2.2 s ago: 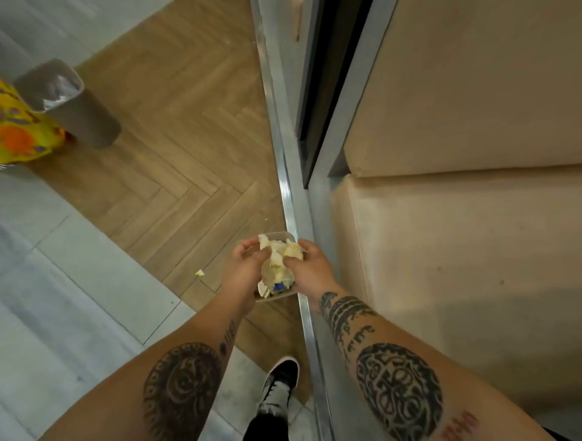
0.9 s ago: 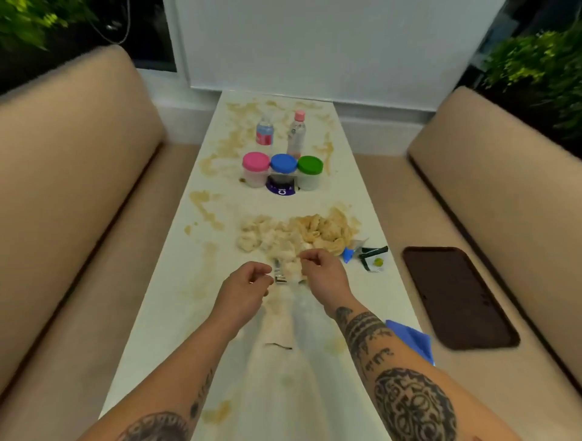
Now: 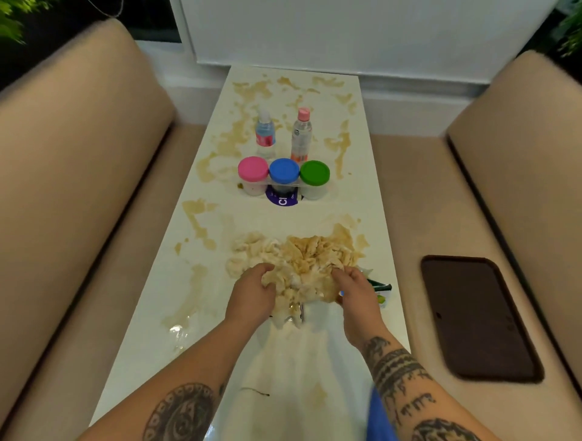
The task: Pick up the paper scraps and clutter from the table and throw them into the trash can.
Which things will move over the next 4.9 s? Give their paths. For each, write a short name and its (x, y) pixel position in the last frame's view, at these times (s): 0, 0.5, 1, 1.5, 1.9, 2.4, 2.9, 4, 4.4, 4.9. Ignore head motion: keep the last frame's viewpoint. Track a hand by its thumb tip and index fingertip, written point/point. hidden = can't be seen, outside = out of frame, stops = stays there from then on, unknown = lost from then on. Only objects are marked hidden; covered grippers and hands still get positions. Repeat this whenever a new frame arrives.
wad of cream paper scraps: (329, 286) (346, 301) (327, 308) (308, 315) (321, 334) (219, 358) outside outside hidden hidden
small wad of white paper: (271, 277) (263, 273) (250, 281) (236, 288) (260, 271) (169, 346) outside outside hidden hidden
left hand: (269, 282)/(272, 264) (256, 274)/(268, 273) (231, 285)/(236, 297) (246, 283)/(244, 281) (258, 272)/(255, 261) (163, 334)/(163, 347) outside outside outside (135, 392)/(145, 381)
right hand: (333, 271)/(333, 277) (348, 293)/(338, 277) (275, 318)/(277, 301) (290, 311)/(296, 313) (320, 314)/(317, 305) (219, 342)/(207, 332) outside outside outside (204, 388)/(193, 385)

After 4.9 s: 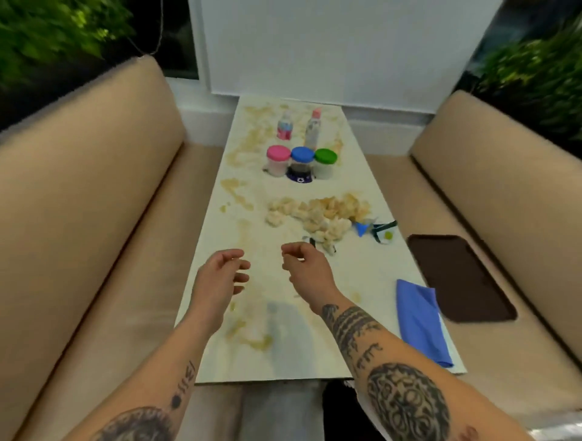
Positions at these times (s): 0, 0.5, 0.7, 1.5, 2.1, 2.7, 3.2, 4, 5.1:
silver foil wrapper with dark stripe: (308, 247) (308, 247) (310, 248) (305, 230) hidden hidden (215, 257) outside hidden
green and white wrapper: (384, 232) (384, 232) (383, 230) (389, 217) (386, 214) (388, 227) (262, 229) outside hidden
blue and silver wrapper: (362, 227) (362, 227) (362, 227) (362, 227) (368, 224) (370, 238) (251, 253) outside outside
left hand: (235, 262)/(243, 253) (308, 239)/(312, 237) (309, 250)/(314, 242) (300, 224)/(301, 222) (337, 238)/(322, 245) (320, 248)/(317, 253) (218, 266)/(217, 254) outside outside
right hand: (287, 255)/(280, 250) (383, 227)/(401, 230) (378, 226)/(393, 220) (379, 212)/(385, 215) (376, 215)/(381, 221) (375, 232)/(375, 220) (245, 236)/(245, 229) outside outside

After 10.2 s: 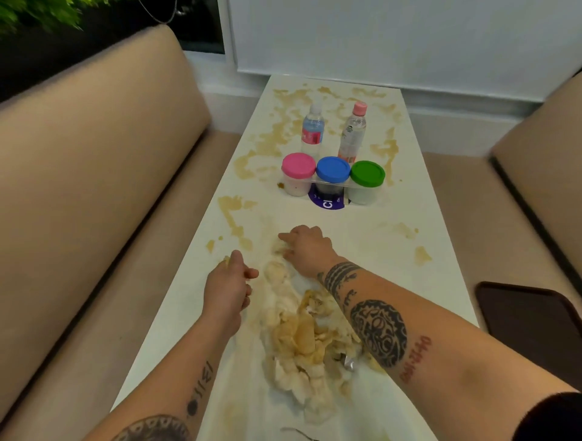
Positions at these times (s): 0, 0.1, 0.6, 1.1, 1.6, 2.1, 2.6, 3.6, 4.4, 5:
wad of stained paper scraps: (283, 246) (281, 246) (310, 254) (345, 263) (419, 291) (367, 304) (99, 380) outside hidden hidden
wad of white and brown paper: (227, 262) (236, 267) (279, 274) (277, 259) (262, 262) (245, 265) (20, 382) outside hidden hidden
left hand: (237, 253)/(247, 269) (244, 258)/(252, 258) (282, 273)/(270, 267) (289, 264)/(283, 249) (306, 305)/(288, 296) (239, 245)/(245, 251) (4, 353)/(27, 345) outside outside (196, 372)/(210, 363)
right hand: (288, 250)/(283, 236) (286, 247)/(284, 238) (340, 250)/(347, 253) (343, 259)/(348, 271) (420, 263)/(408, 269) (350, 286)/(351, 277) (83, 354)/(70, 352) outside outside (267, 379)/(261, 363)

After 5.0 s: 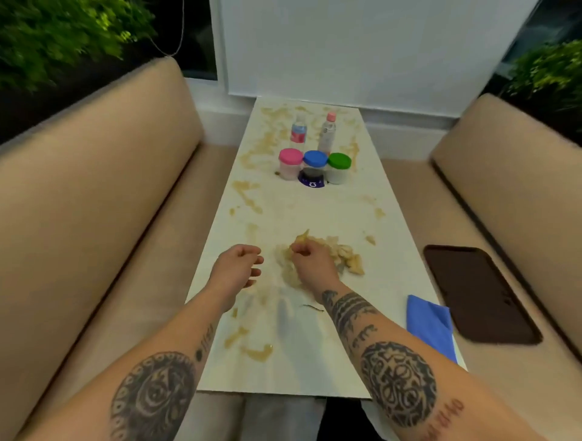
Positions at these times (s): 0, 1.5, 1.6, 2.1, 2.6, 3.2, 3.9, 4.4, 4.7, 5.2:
clump of yellow-stained paper: hidden hidden hidden (305, 239) (311, 237) (292, 216) (204, 246) (27, 411) outside outside
small wad of yellow-stained paper: (355, 264) (355, 264) (355, 264) (362, 257) (387, 240) (377, 240) (263, 245) (78, 360) outside outside
left hand: (253, 255)/(260, 251) (307, 224)/(304, 241) (307, 228)/(300, 244) (311, 231)/(301, 231) (306, 224)/(307, 232) (282, 201)/(281, 211) (198, 239)/(198, 235) (1, 410)/(2, 397) outside outside
right hand: (295, 255)/(290, 249) (374, 249)/(368, 244) (377, 246)/(372, 253) (358, 261)/(365, 266) (378, 238)/(384, 235) (372, 243)/(373, 248) (254, 225)/(253, 232) (45, 376)/(59, 367) outside outside

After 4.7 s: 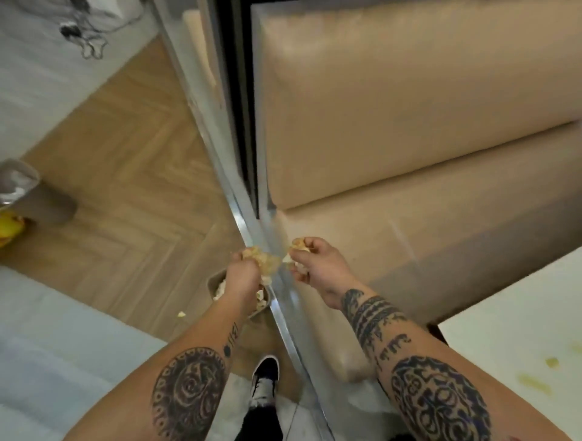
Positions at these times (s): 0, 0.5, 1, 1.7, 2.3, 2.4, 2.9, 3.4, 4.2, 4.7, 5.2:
clump of yellow-stained paper: (262, 261) (227, 286) (226, 288) hidden hidden hidden hidden hidden hidden hidden hidden
small wad of yellow-stained paper: (296, 253) (248, 283) (247, 286) hidden hidden hidden hidden hidden hidden hidden hidden
left hand: (255, 264)/(256, 252) (230, 290)/(223, 278) (239, 306)/(235, 299) (301, 232)/(314, 224) outside outside outside outside outside outside outside
right hand: (289, 253)/(292, 248) (243, 282)/(244, 276) (251, 313)/(243, 296) (313, 254)/(307, 236) outside outside outside outside outside outside outside

